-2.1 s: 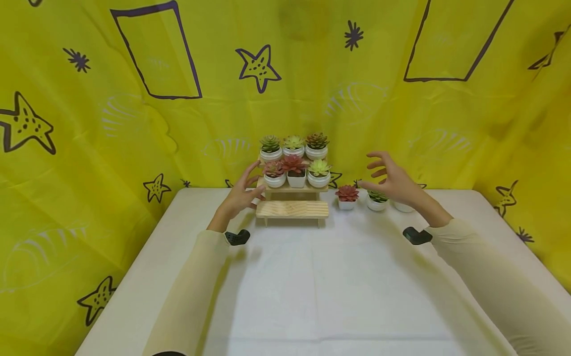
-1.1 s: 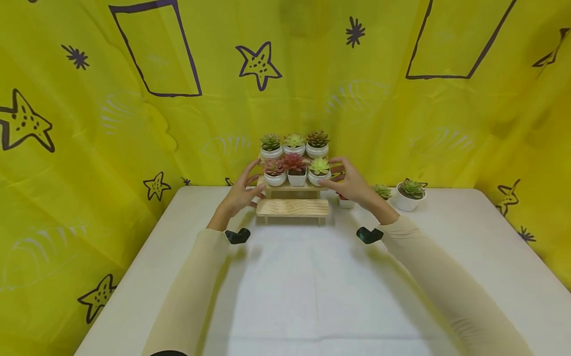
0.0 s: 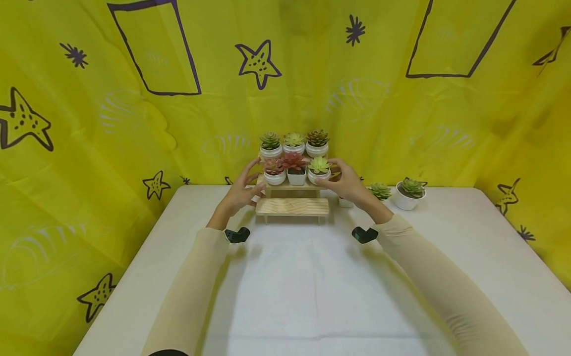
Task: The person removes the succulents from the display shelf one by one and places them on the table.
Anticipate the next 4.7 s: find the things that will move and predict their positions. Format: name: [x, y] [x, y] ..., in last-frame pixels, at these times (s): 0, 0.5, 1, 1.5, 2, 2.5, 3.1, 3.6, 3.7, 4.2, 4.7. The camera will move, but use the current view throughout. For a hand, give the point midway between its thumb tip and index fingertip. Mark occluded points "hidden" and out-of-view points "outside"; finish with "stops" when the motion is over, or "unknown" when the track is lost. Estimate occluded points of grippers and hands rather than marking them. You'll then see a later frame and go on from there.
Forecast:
light green succulent in round white pot: [319, 171] [319, 171] [327, 168] [330, 170] [334, 173] [340, 182] [349, 200] [350, 210] [349, 212] [348, 217] [349, 219]
right hand: [325, 171] [325, 172] [333, 168] [337, 170] [341, 174] [348, 184] [356, 201] [357, 211] [357, 213] [355, 219] [355, 220]

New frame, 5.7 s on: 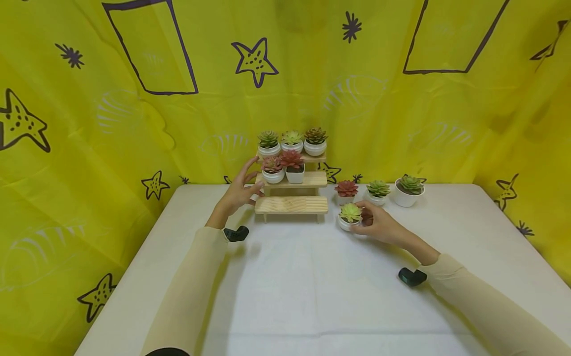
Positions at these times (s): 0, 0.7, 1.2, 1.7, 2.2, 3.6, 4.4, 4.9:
right hand: [355, 218] [357, 216] [365, 203] [361, 195] [347, 184] [313, 172] [303, 171] [303, 171]

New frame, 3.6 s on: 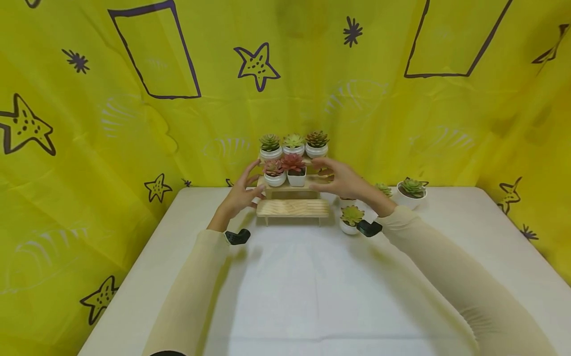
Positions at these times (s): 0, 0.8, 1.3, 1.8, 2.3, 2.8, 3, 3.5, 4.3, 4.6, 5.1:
red succulent in square white pot: [295, 171] [295, 171] [295, 171] [296, 172] [297, 171] [298, 167] [298, 166] [303, 166] [336, 170] [353, 173] [375, 182]
right hand: [315, 175] [305, 174] [304, 174] [304, 174] [306, 174] [309, 170] [309, 170] [313, 170] [347, 174] [363, 178] [387, 185]

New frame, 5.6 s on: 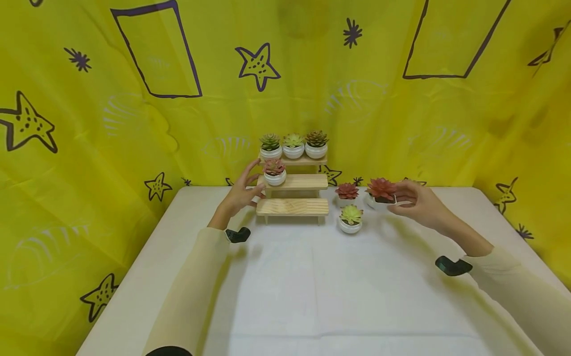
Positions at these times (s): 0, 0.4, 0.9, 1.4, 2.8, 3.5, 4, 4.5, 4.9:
red succulent in square white pot: [383, 195] [385, 206] [384, 215] stops
right hand: [395, 198] [396, 209] [394, 218] [395, 219] [395, 219] [395, 218] [399, 213] [402, 199] [394, 191]

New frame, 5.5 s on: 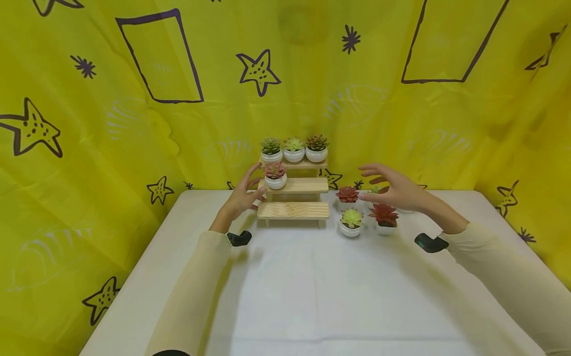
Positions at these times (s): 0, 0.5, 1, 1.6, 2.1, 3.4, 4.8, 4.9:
pink succulent in round white pot: [276, 176] [276, 176] [276, 176] [276, 176] [276, 177] [275, 176] [295, 176] [300, 177]
right hand: [365, 183] [339, 180] [313, 182] [293, 181] [284, 178] [281, 177] [302, 178] [306, 179]

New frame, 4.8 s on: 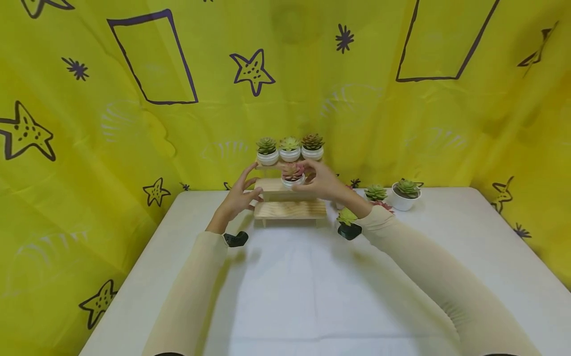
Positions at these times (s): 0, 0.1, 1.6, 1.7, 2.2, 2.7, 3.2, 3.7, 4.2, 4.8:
pink succulent in round white pot: [292, 176] [296, 177] [390, 188] [396, 188] [408, 195] [413, 208] [409, 215] stops
right hand: [299, 178] [302, 178] [396, 187] [401, 188] [416, 195] [419, 208] [415, 217] stops

